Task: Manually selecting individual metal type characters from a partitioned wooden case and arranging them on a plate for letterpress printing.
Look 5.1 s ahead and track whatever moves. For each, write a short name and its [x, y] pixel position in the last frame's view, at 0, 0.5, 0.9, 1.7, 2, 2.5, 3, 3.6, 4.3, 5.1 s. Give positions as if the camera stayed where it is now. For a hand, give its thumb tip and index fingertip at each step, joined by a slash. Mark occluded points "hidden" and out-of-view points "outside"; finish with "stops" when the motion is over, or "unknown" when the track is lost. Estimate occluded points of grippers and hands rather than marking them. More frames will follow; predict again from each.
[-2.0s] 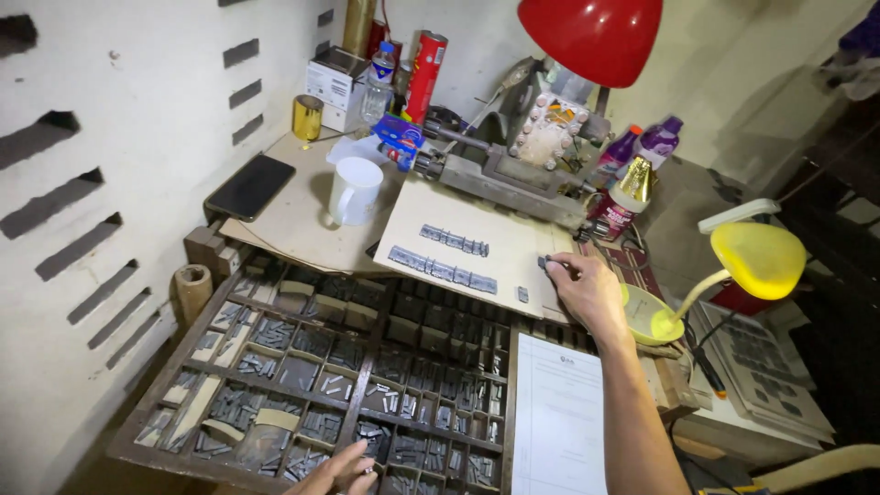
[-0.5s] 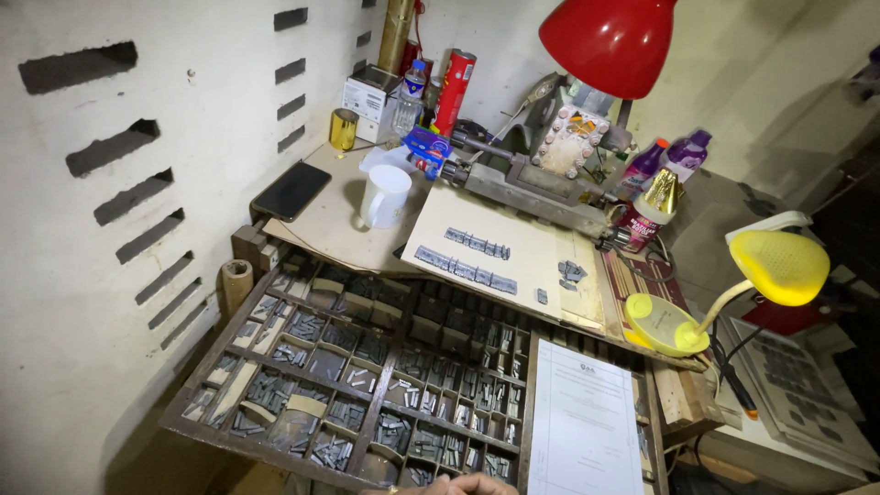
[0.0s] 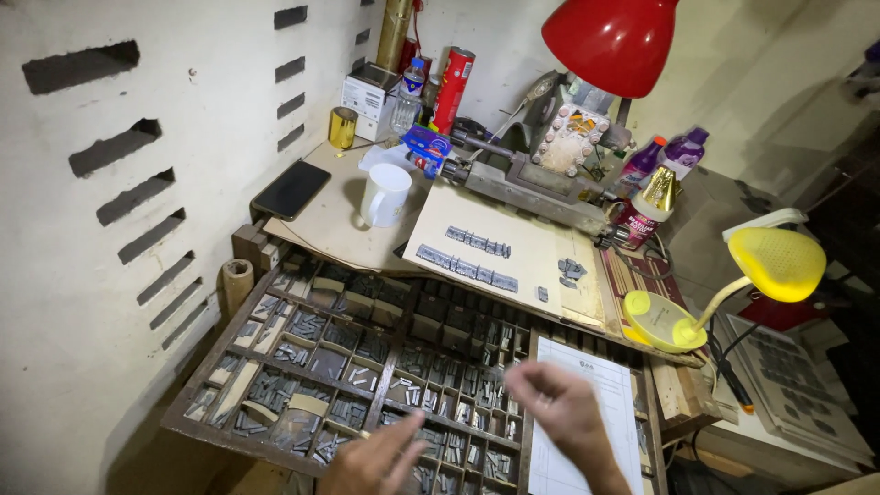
small metal type piece: [510, 374] [516, 253] [521, 255] hidden hidden hidden hidden hidden hidden hidden
flat metal spacer: hidden hidden hidden hidden hidden hidden [571, 283] [534, 260] [518, 251] hidden
left hand: [426, 447]/[422, 409] [366, 434]/[369, 406] [366, 432]/[369, 404] [366, 431]/[371, 405] [366, 434]/[373, 406] [365, 429]/[373, 405] [362, 438]/[368, 410] [363, 433]/[369, 404] [365, 424]/[369, 400] [461, 237]/[443, 245]
right hand: [510, 385]/[504, 379] [519, 257]/[518, 263] [524, 256]/[522, 251] [511, 261]/[507, 231] [534, 252]/[520, 229] [517, 266]/[516, 225] [579, 288]/[575, 280] [542, 259]/[534, 258] [519, 263]/[512, 232] [504, 264]/[496, 258]

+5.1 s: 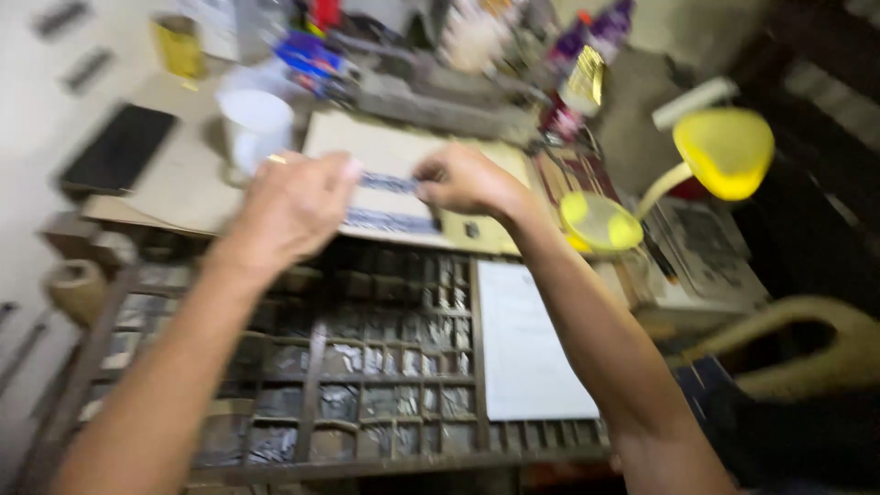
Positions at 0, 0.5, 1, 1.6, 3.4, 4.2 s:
shorter row of metal type: [386, 183] [375, 193] [379, 193] [366, 194] [374, 193] [374, 193]
left hand: [354, 169]/[335, 184] [342, 172]/[320, 210] [340, 169]/[311, 212] [317, 172]/[313, 193] [131, 410]/[138, 391] [119, 400]/[122, 406]
right hand: [418, 192]/[409, 185] [424, 190]/[402, 199] [433, 185]/[406, 195] [418, 187]/[385, 177] [471, 407]/[467, 402] [468, 407]/[465, 402]

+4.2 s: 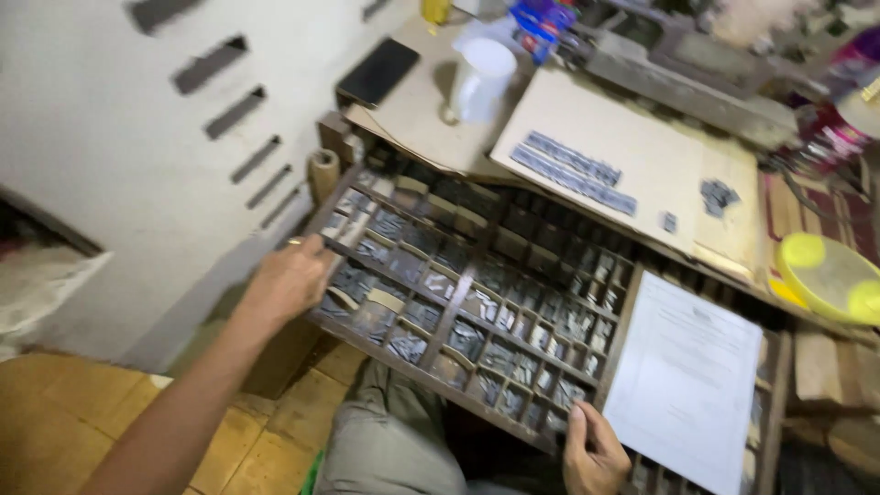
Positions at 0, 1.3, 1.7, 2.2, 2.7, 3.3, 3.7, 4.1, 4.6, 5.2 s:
small metal type piece: hidden [445, 234] [517, 384] [540, 409] [515, 406] [509, 410] [537, 395] [546, 366] [557, 328] [623, 185]
left hand: [314, 265]/[314, 271] [362, 319]/[368, 288] [448, 360]/[454, 341] [497, 406]/[502, 378] [497, 414]/[510, 394] [498, 415]/[507, 392] [431, 319]/[433, 305] [494, 377]/[506, 347] [464, 350]/[466, 309] [514, 132]/[506, 125]
right hand: [577, 409]/[576, 403] [447, 239]/[449, 242] [521, 389]/[520, 371] [552, 417]/[543, 410] [520, 416]/[508, 412] [539, 422]/[518, 411] [542, 402]/[536, 394] [495, 373]/[495, 365] [559, 340]/[552, 332] [621, 196]/[621, 189]

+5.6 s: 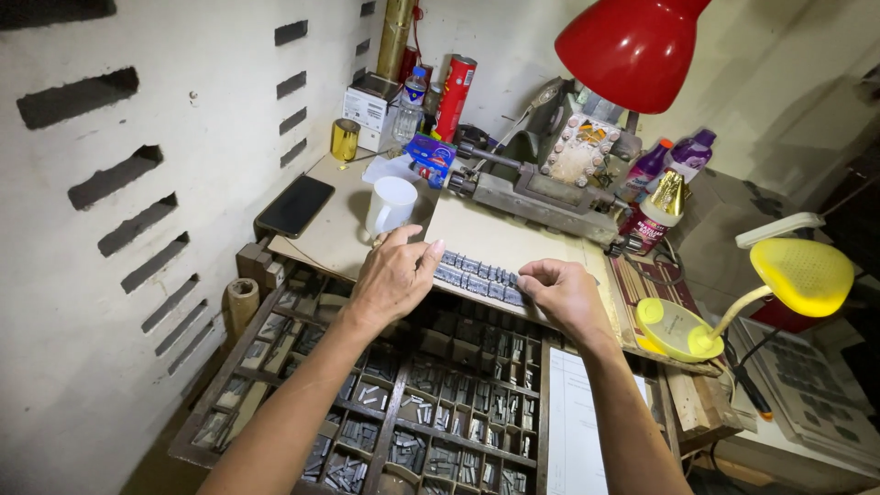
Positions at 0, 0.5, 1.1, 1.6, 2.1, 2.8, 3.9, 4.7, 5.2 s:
flat metal spacer: hidden hidden hidden [592, 292] [596, 289] [517, 279] hidden hidden hidden
left hand: [439, 247]/[433, 262] [436, 247]/[431, 268] [430, 244]/[435, 260] [429, 244]/[435, 258] [395, 269]/[404, 257] [326, 429]/[319, 405] outside outside outside
right hand: [518, 286]/[515, 278] [507, 285]/[507, 278] [603, 289]/[604, 280] [591, 296]/[594, 290] [600, 293]/[601, 285] [516, 276]/[515, 282] [370, 444]/[368, 438] [269, 454]/[268, 448] [336, 455]/[330, 454]

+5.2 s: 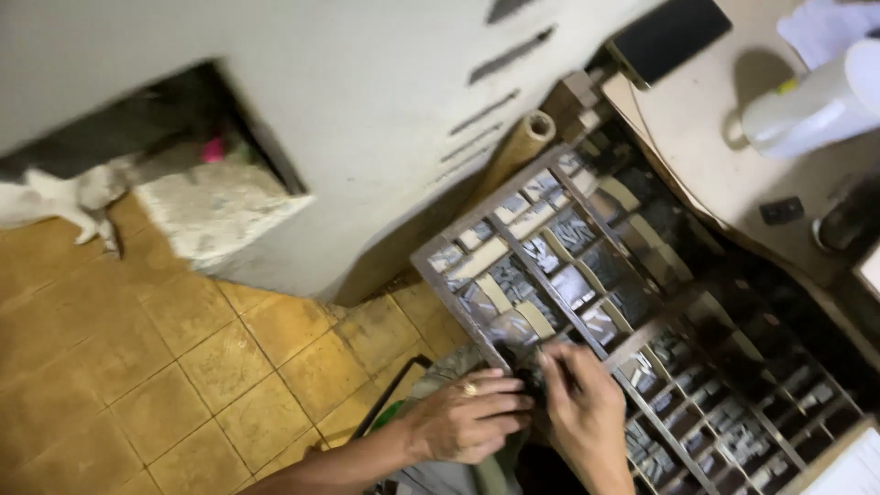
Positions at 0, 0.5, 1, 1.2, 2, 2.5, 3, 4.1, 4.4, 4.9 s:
small metal type piece: [542, 352] [604, 490] [623, 483] [622, 480] hidden hidden hidden hidden hidden hidden
curved cardboard divider strip: hidden [591, 408] [591, 408] [591, 408] [591, 408] [591, 408] [591, 408] [590, 412] [570, 413] [567, 428]
left hand: [508, 431]/[525, 422] [555, 481]/[572, 473] [628, 487]/[637, 480] [630, 481]/[640, 476] [561, 377]/[575, 369] [581, 366]/[591, 360] [578, 365]/[590, 356] [593, 412]/[607, 416] [564, 418]/[578, 409] [552, 427]/[566, 419]
right hand: [546, 363]/[540, 356] outside/[611, 493] outside/[612, 486] [615, 492]/[606, 486] [583, 419]/[590, 428] [605, 419]/[609, 407] [608, 400]/[621, 400] [625, 431]/[622, 424] [600, 431]/[621, 408] [675, 474]/[686, 469]

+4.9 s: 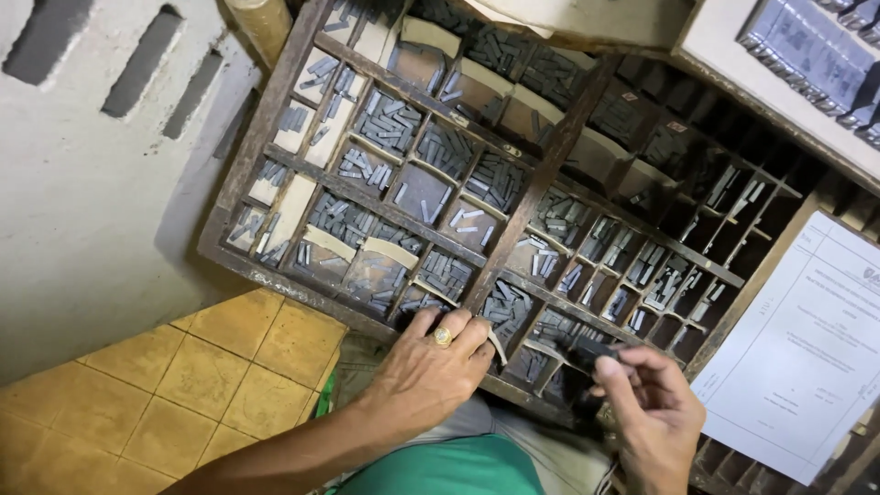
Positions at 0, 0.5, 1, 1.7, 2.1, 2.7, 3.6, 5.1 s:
curved cardboard divider strip: [495, 344] [499, 336] [497, 331] [495, 317] [494, 317] [493, 317] [499, 314] [504, 336]
small metal type piece: [594, 349] [562, 355] [516, 350] hidden hidden hidden hidden hidden
left hand: [466, 359]/[479, 344] [473, 363]/[483, 346] [481, 361]/[487, 345] [474, 359]/[479, 351] [469, 360]/[478, 346] [466, 364]/[473, 353] [474, 361]/[483, 342] [421, 284]/[433, 272]
right hand: [599, 366]/[612, 353] [572, 370]/[579, 356] [513, 363]/[523, 337] [504, 355]/[509, 330] [534, 352]/[512, 315] [535, 349]/[522, 302] [543, 360]/[526, 308] [574, 374]/[569, 355]

